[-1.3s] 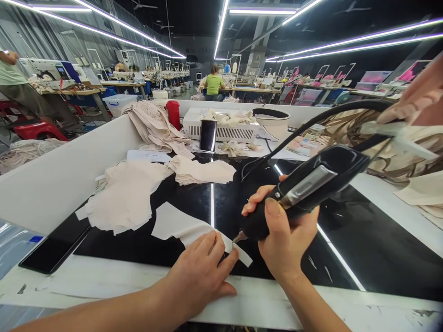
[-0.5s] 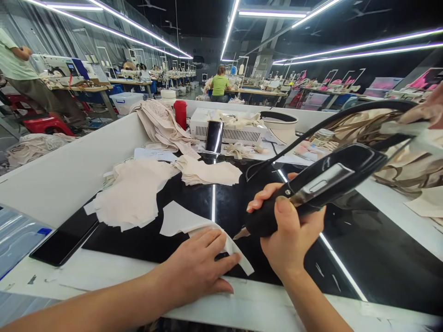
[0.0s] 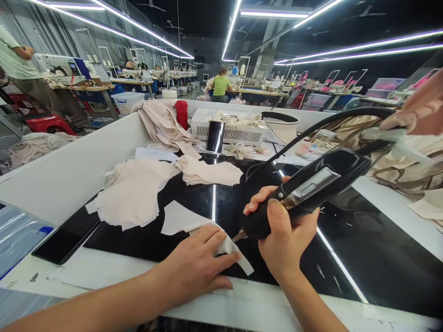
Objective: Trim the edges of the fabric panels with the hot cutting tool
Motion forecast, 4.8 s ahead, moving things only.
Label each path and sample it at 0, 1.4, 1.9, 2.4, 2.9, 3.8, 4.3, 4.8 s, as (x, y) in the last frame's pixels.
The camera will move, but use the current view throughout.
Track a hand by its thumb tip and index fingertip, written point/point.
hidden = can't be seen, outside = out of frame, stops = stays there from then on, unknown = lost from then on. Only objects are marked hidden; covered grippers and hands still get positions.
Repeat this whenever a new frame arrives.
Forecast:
black hot cutting tool: (311, 189) (302, 183) (302, 184) (340, 186) (366, 206) (362, 218) (349, 219) (329, 199)
cream fabric panel: (197, 223) (199, 225) (201, 225) (212, 232) (226, 230) (224, 227) (221, 228) (223, 234)
left hand: (233, 294)/(237, 255) (228, 297)/(234, 254) (224, 278)/(230, 250) (206, 249)/(212, 247) (225, 254)/(230, 263) (233, 259)/(244, 257) (227, 263)/(240, 261) (228, 265)/(241, 263)
right hand: (265, 197)/(280, 187) (261, 188)/(280, 179) (260, 192)/(276, 183) (290, 189)/(304, 180) (307, 213)/(317, 194) (306, 224)/(316, 201) (305, 223)/(314, 199) (284, 205)/(298, 189)

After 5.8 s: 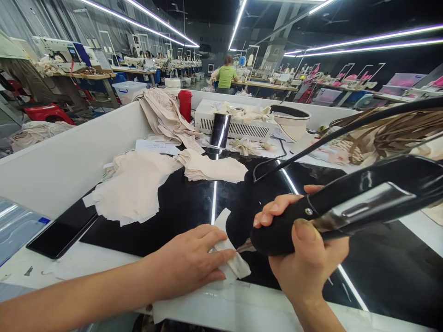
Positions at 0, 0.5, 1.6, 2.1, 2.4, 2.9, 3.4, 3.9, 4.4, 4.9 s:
black hot cutting tool: hidden hidden hidden hidden hidden (274, 188) (266, 175) hidden hidden (425, 207)
cream fabric panel: (225, 247) (226, 246) (231, 265) (223, 270) (226, 269) (226, 269) (227, 268) (224, 267) (212, 258) (206, 244)
left hand: (227, 278)/(234, 255) (225, 275)/(233, 254) (234, 280)/(229, 260) (222, 259)/(228, 252) (221, 261)/(226, 254) (220, 262)/(228, 253) (221, 263)/(230, 253) (216, 254)/(225, 248) (214, 231)/(212, 227) (205, 215)/(205, 223)
right hand: (292, 211)/(308, 191) (289, 203)/(306, 184) (284, 210)/(301, 189) (284, 210)/(302, 190) (285, 207)/(304, 188) (272, 194)/(293, 180) (265, 186)/(286, 172) (265, 185)/(281, 178) (317, 191)/(318, 192) (335, 200)/(310, 181)

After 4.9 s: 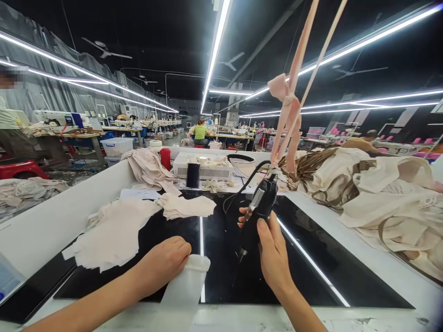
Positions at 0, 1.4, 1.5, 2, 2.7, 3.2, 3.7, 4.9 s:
black hot cutting tool: (259, 210) (247, 213) stops
cream fabric panel: (186, 286) outside outside outside (182, 251) (192, 206) stops
left hand: (183, 253)/(184, 263) outside (139, 309)/(138, 318) (159, 290)/(183, 305) (179, 220)/(175, 221) (183, 192)/(179, 191) (176, 199)/(174, 196) (140, 201)/(134, 207)
right hand: (256, 218)/(249, 208) outside outside (154, 310)/(171, 308) (183, 242)/(191, 243) (207, 199)/(210, 196) (203, 205)/(207, 199) (179, 257)/(176, 252)

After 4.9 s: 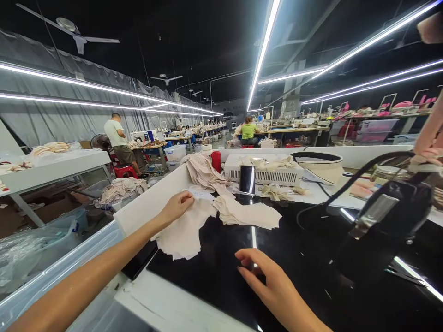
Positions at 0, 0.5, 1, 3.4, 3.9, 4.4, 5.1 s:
black hot cutting tool: (381, 226) (381, 226) (381, 226) (332, 221) (320, 218) stops
cream fabric panel: (186, 226) (243, 270) (249, 284) (226, 295) (225, 293) stops
left hand: (198, 200)/(194, 205) (240, 249)/(234, 250) (250, 252)/(243, 274) outside/(303, 327) outside/(302, 325) outside/(300, 321) outside/(298, 322)
right hand: (240, 266)/(235, 259) (255, 248)/(244, 258) unknown

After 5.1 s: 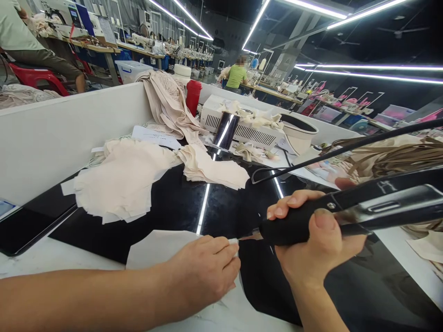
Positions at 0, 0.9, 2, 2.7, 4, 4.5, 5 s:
black hot cutting tool: (354, 210) (352, 214) (356, 207) (405, 231) outside outside (442, 262)
cream fabric panel: (170, 249) (170, 248) (168, 248) (176, 238) stops
left hand: (238, 275)/(234, 262) (240, 273)/(235, 262) (236, 273)/(232, 259) (222, 245)/(222, 240) (230, 255)/(228, 265) stops
right hand: (307, 199)/(334, 189) (302, 202)/(335, 185) (299, 205)/(324, 186) (342, 218)/(378, 195) (359, 258)/(396, 229) (363, 252)/(399, 221) (352, 242)/(392, 218)

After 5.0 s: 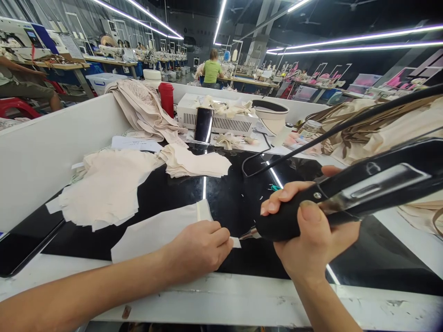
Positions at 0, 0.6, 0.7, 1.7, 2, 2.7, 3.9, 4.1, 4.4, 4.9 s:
black hot cutting tool: (352, 194) (354, 203) (357, 206) (355, 209) (355, 206) (355, 206) (357, 207) (357, 205) stops
left hand: (223, 239)/(222, 249) (224, 240)/(219, 250) (223, 240)/(219, 251) (226, 242)/(231, 246) (226, 241)/(231, 246) (224, 240)/(232, 244) (231, 243)/(232, 242) (230, 243)/(231, 243) (231, 243)/(232, 241) (231, 243)/(228, 242)
right hand: (294, 195)/(325, 170) (296, 202)/(328, 175) (299, 207)/(330, 177) (297, 210)/(326, 181) (295, 206)/(328, 180) (293, 206)/(328, 180) (295, 204)/(332, 180) (294, 203)/(330, 180) (292, 203)/(327, 180) (295, 201)/(332, 179)

